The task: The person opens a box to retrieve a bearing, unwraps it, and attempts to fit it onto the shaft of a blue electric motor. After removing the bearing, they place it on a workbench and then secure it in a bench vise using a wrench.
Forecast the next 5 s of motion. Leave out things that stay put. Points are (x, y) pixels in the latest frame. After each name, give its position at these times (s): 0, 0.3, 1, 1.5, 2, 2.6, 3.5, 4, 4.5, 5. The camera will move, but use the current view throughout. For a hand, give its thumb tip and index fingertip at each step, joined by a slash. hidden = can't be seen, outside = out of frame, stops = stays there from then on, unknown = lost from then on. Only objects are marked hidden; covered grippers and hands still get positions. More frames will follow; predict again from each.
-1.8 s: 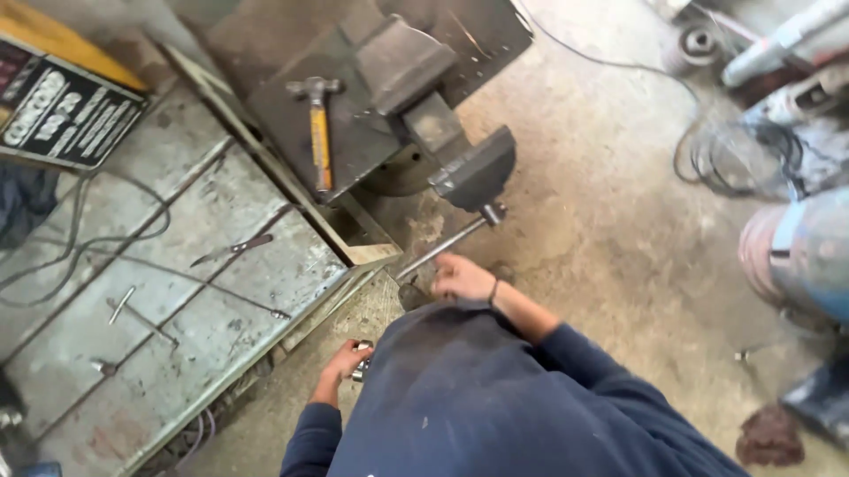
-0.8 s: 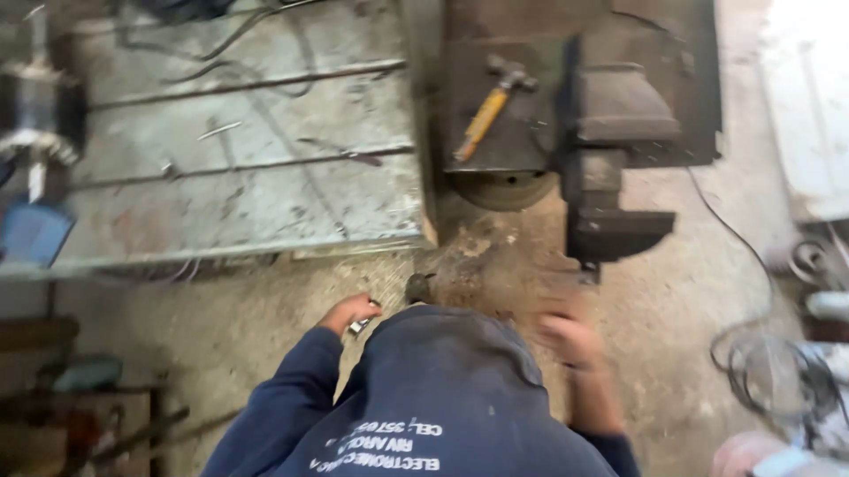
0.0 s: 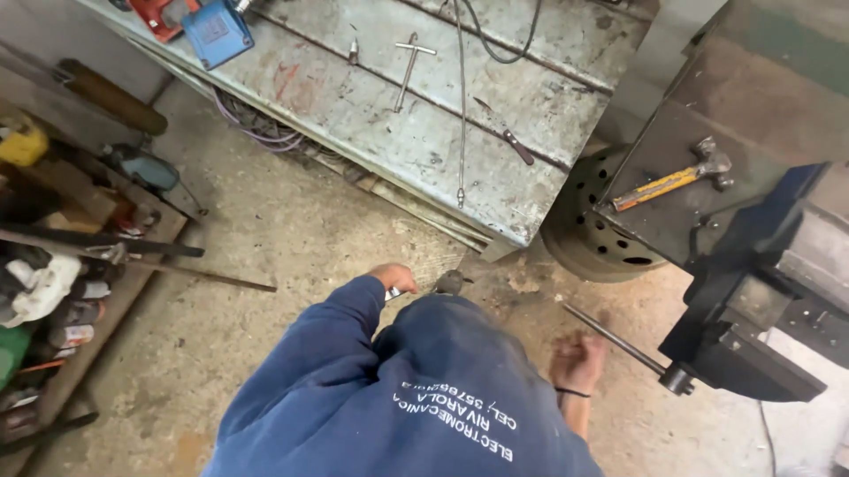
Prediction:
shiny steel ball bearing: (394, 291) (393, 292) (390, 293) (396, 284) (392, 274) (382, 277) (387, 270) (381, 274) (391, 275) (388, 270)
steel bench vise handle: (617, 341) (705, 401) (619, 342) (603, 333) (652, 368) (730, 408) (717, 395) (712, 381) (711, 378) (699, 369)
left hand: (417, 291)/(408, 284) (415, 290)/(405, 283) (415, 296)/(404, 290) (420, 290)/(412, 281) (412, 281)/(407, 271) (400, 284)/(395, 273) (406, 270)/(396, 260) (400, 275)/(386, 276) (408, 273)/(397, 274) (399, 277)/(391, 270)
right hand: (615, 348)/(611, 343) (669, 409)/(682, 392) (584, 353)/(603, 322) (564, 345)/(572, 337) (603, 374)/(628, 365) (701, 416)/(726, 408) (696, 391)/(713, 390) (722, 402)/(745, 400) (713, 391)/(731, 380) (664, 371)/(672, 365)

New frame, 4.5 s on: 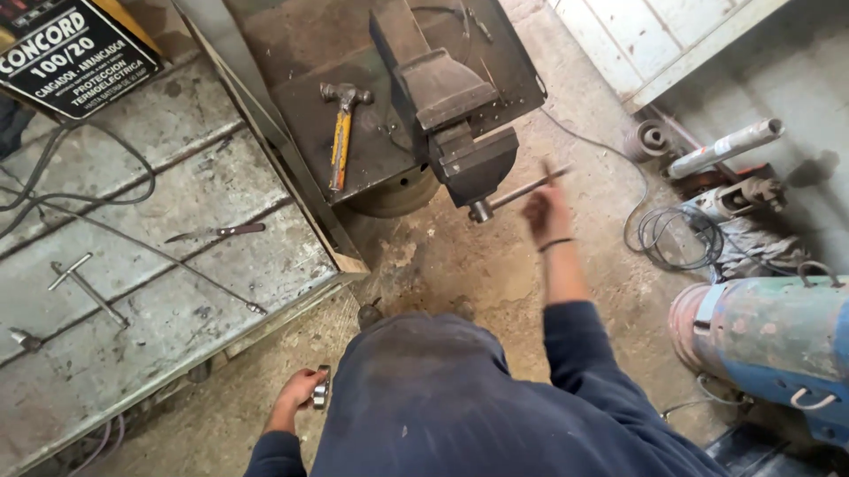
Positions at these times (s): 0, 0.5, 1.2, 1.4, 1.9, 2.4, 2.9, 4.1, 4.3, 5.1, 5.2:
shiny steel ball bearing: (321, 388) (313, 391) (400, 107) (457, 100) (475, 92) (474, 102) (473, 102) (480, 103) (480, 105) (484, 102) (471, 114)
steel bench vise handle: (523, 191) (514, 192) (429, 229) (444, 227) (406, 238) (490, 201) (399, 247) (432, 234) (424, 240) (410, 245) (410, 246)
left hand: (328, 371)/(324, 381) (325, 383)/(316, 385) (406, 123)/(399, 73) (470, 104)/(469, 60) (486, 105)/(488, 65) (484, 111)/(483, 75) (486, 109)/(485, 73) (487, 112)/(487, 75) (486, 113)/(487, 77) (485, 115)/(494, 74) (472, 117)/(482, 70)
right hand: (532, 195)/(530, 179) (507, 215)/(505, 207) (428, 248)/(429, 241) (457, 256)/(453, 235) (419, 261)/(420, 256) (491, 219)/(496, 185) (435, 257)/(419, 231) (431, 251)/(426, 224) (415, 252)/(418, 230) (408, 246)/(391, 242) (408, 246)/(395, 250)

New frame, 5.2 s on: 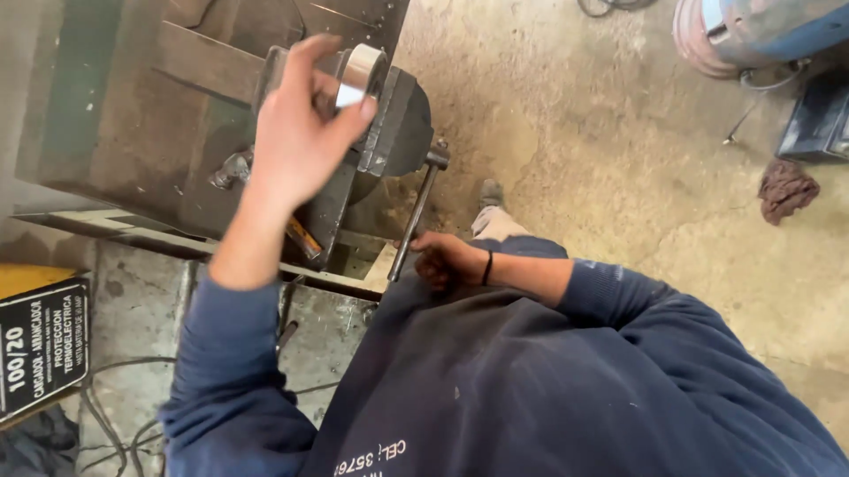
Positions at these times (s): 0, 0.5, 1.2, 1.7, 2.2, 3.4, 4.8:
steel bench vise handle: (414, 219) (421, 228) (420, 229) (444, 185) (459, 142) (464, 86) hidden
short T-handle socket wrench: hidden (240, 473) (240, 473) (240, 473) (240, 473) (240, 473) outside
long thin steel socket wrench: (305, 390) (305, 390) (305, 390) (305, 390) (305, 390) (262, 426) outside
left hand: (367, 113)/(329, 52) (413, 264)/(410, 255) (417, 271)/(395, 246) (433, 226)/(413, 203) (424, 182)/(415, 193) (325, 400)/(320, 422) outside
right hand: (416, 242)/(409, 254) (438, 220)/(427, 213) (464, 161)/(451, 165) (457, 112)/(452, 125) (469, 69)/(462, 81) (475, 69)/(471, 97) (288, 348)/(275, 341)

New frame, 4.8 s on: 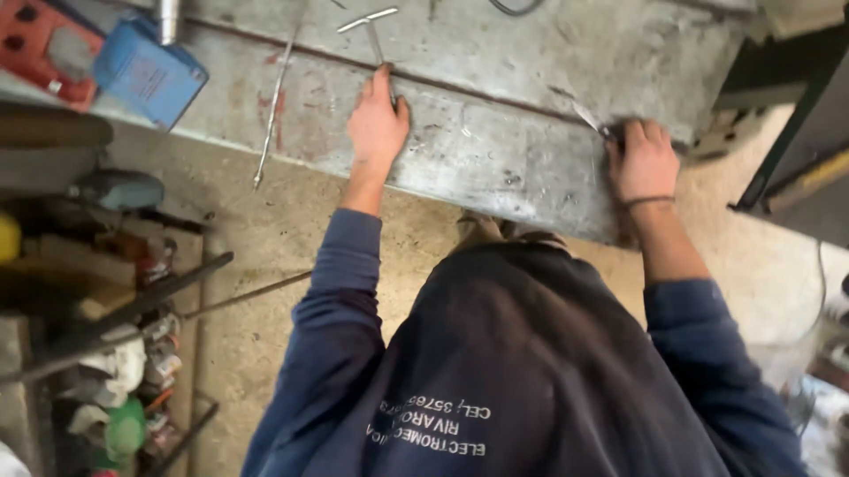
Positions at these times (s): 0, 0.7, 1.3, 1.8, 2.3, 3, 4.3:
knife with dark brown handle: (597, 125) (603, 153) (425, 130) (445, 226) (442, 273) (467, 360) hidden
short T-handle socket wrench: (379, 56) (284, 0) outside hidden hidden (297, 84) hidden
left hand: (401, 100)/(381, 65) (299, 42)/(286, 27) outside outside outside (461, 307)/(469, 298) (637, 366)/(631, 350)
right hand: (609, 145)/(624, 131) (587, 187)/(586, 179) (408, 132)/(420, 123) (432, 221)/(443, 213) (435, 270)/(445, 267) (458, 376)/(467, 366) (617, 471)/(611, 463)

